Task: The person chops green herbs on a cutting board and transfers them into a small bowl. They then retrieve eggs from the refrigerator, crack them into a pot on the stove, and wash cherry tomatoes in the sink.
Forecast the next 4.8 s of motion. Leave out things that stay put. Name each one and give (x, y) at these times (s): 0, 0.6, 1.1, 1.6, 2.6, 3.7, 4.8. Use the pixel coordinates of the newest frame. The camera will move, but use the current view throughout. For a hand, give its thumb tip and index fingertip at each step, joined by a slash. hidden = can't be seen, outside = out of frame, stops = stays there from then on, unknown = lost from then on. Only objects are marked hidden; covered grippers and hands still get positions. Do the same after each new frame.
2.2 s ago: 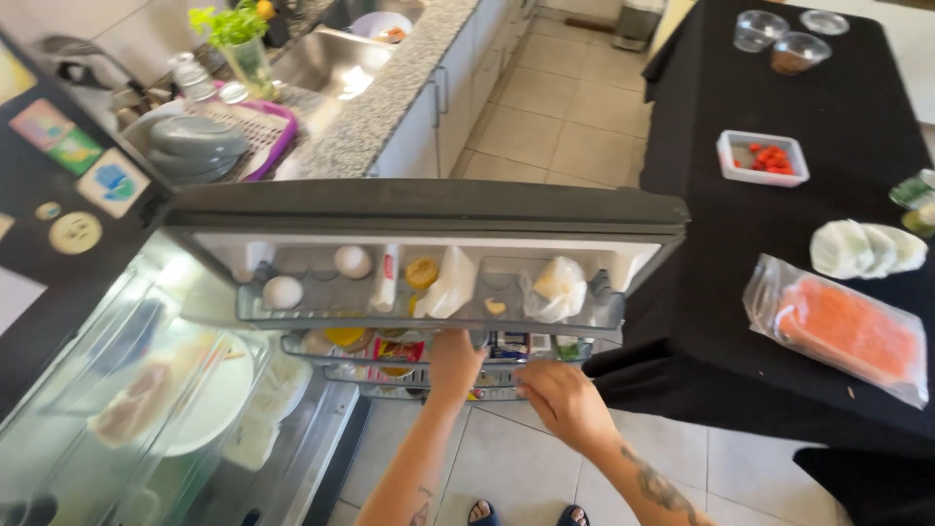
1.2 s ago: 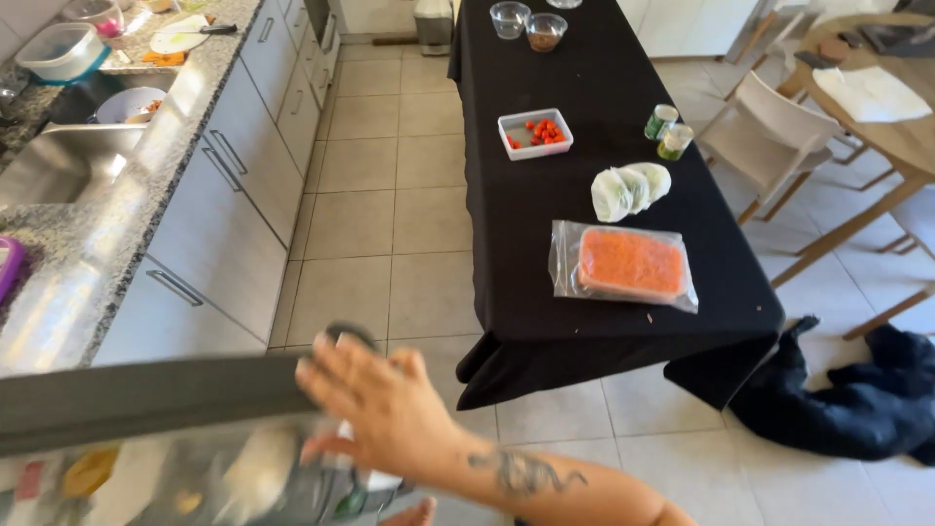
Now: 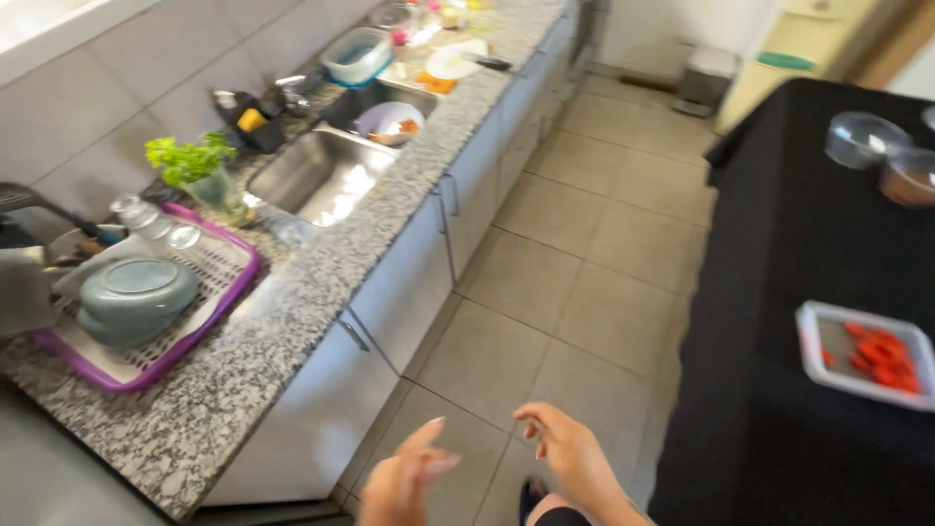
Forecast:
large black-handled knife: (482, 60) (482, 60) (482, 60) (482, 60) (482, 60) (465, 50) (475, 22)
small beige bowl: hidden (391, 135) (391, 135) (391, 135) (387, 101) (391, 134) (391, 134)
left hand: (427, 461)/(445, 434) (475, 207)/(470, 190) (431, 127)/(430, 124) (430, 91)/(428, 91) (399, 100)/(401, 92) (421, 57)/(417, 66) (418, 51)/(416, 58)
right hand: (542, 435)/(517, 422) (509, 181)/(494, 189) (472, 89)/(465, 98) (473, 35)/(470, 44) (419, 81)/(400, 85) (485, 61)/(487, 58) (494, 43)/(495, 43)

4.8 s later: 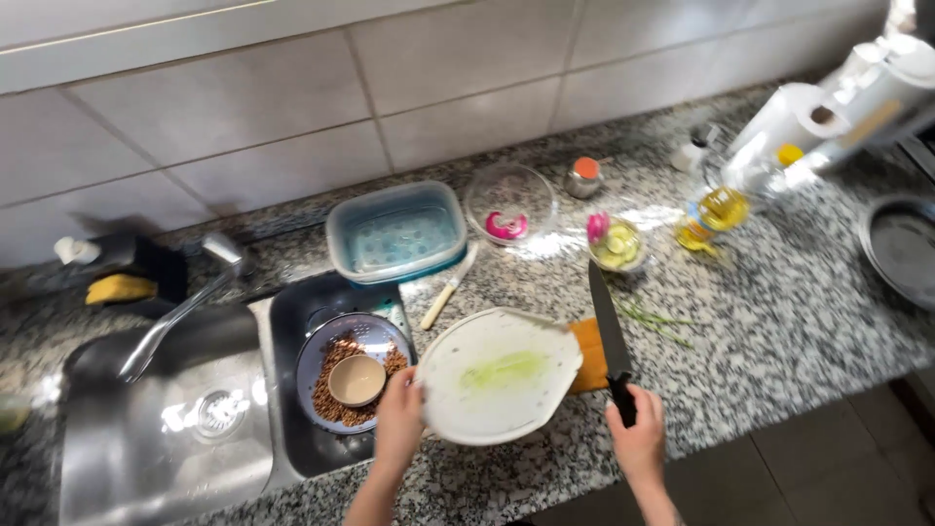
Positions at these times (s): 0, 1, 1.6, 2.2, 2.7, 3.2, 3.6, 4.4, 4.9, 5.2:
white oval cutting board: (497, 376) (169, 420) (221, 410) (213, 411) (155, 424) (228, 386) (232, 442) (468, 393) (497, 374) (497, 374)
chrome faucet handle: (224, 250) (208, 248) (182, 254) (182, 254) (182, 254) (182, 254) (197, 253) (223, 251) stops
bunch of green herb stems: (657, 320) (657, 320) (657, 320) (657, 320) (657, 320) (657, 320) (657, 320) (657, 320) (641, 314) (636, 303)
left hand: (418, 383)/(425, 370) (5, 485)/(33, 467) (91, 426)/(106, 414) (137, 385)/(141, 382) (119, 427)/(143, 390) (116, 454)/(123, 427) (204, 298)/(207, 261) (328, 368)/(329, 323) (493, 389)/(497, 360) (523, 378)/(523, 356)
right hand: (614, 403)/(626, 389) (246, 260)/(191, 233) (201, 369)/(213, 374) (168, 391)/(169, 395) (152, 375)/(154, 386) (185, 364)/(193, 363) (193, 426)/(197, 390) (522, 421)/(523, 408) (646, 330)/(656, 309) (653, 322)/(658, 330)

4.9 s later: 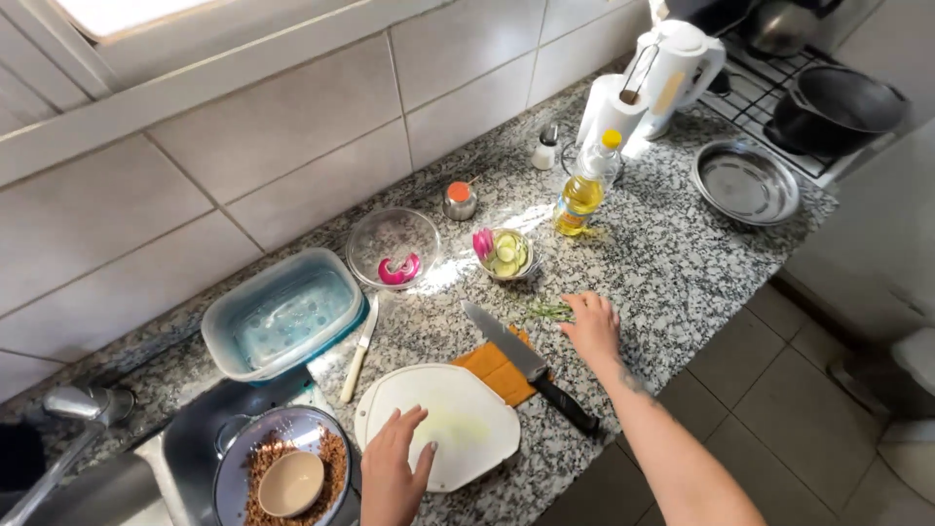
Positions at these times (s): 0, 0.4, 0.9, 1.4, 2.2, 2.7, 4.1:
bunch of green herb stems: (552, 311) (546, 302) (720, 416) (905, 479) outside outside outside
left hand: (430, 443)/(426, 411) (456, 420)/(450, 396) (523, 332)/(514, 334) unknown
right hand: (559, 325)/(561, 304) (562, 316)/(569, 322) (727, 452)/(731, 455) outside outside outside outside

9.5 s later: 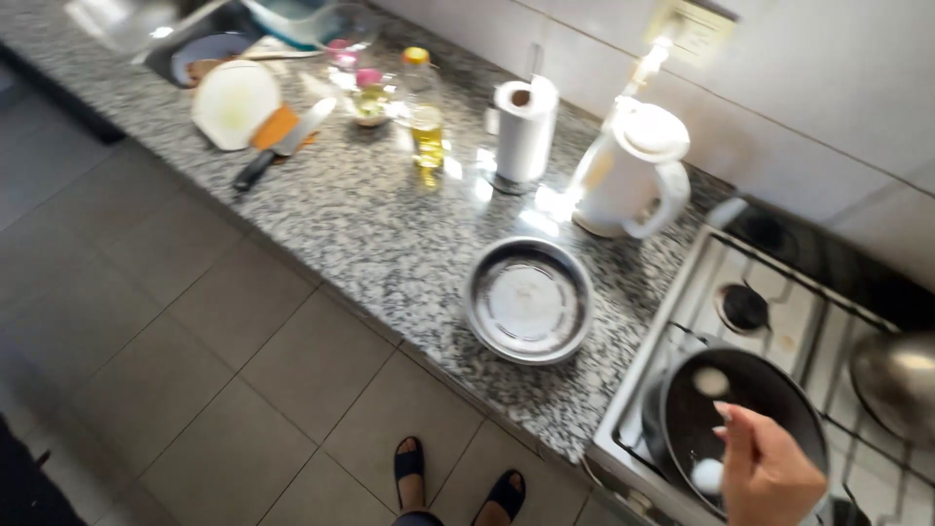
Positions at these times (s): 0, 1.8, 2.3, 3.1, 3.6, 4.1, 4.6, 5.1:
right hand: (730, 406)/(730, 402) (417, 114)/(434, 95) unknown

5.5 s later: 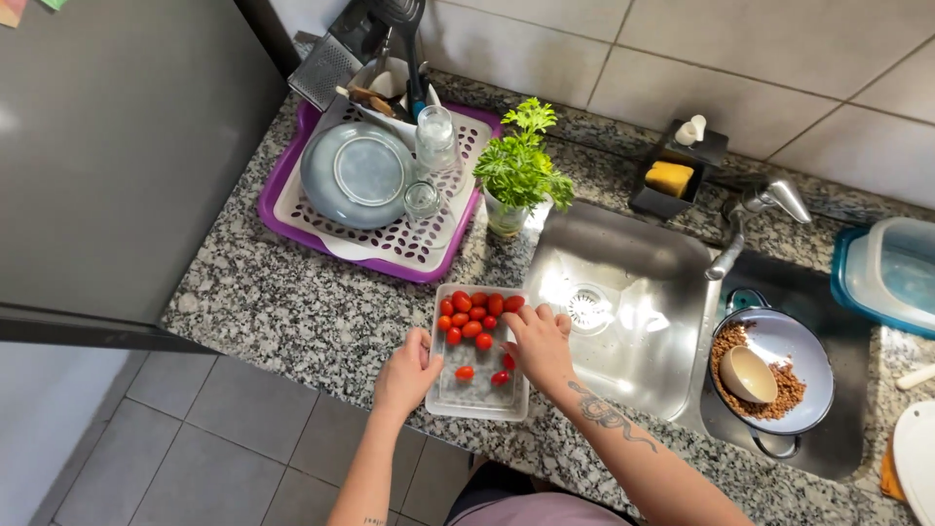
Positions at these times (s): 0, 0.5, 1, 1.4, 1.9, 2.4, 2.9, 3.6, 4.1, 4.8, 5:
handful of red cherry tomatoes: hidden hidden hidden hidden (550, 341) (699, 282) (694, 286) (676, 294) (693, 289) (685, 298) (685, 293)
left hand: (436, 359)/(427, 350) (478, 344)/(473, 327) (453, 329)/(452, 317) (482, 345)/(476, 321) (541, 345)/(537, 342) (467, 356)/(468, 346) (493, 370)/(495, 352) (461, 331)/(452, 313) (465, 327)/(458, 304) (506, 332)/(513, 305) (505, 329)/(505, 311)
right hand: (509, 348)/(507, 322) (756, 228)/(778, 213) (764, 205)/(793, 178) (768, 201)/(794, 183) (606, 342)/(590, 314) (700, 278)/(689, 271) (715, 257)/(686, 275) (670, 277)/(675, 266) (713, 256)/(685, 276) (681, 269)/(671, 268) (686, 274)/(683, 265)

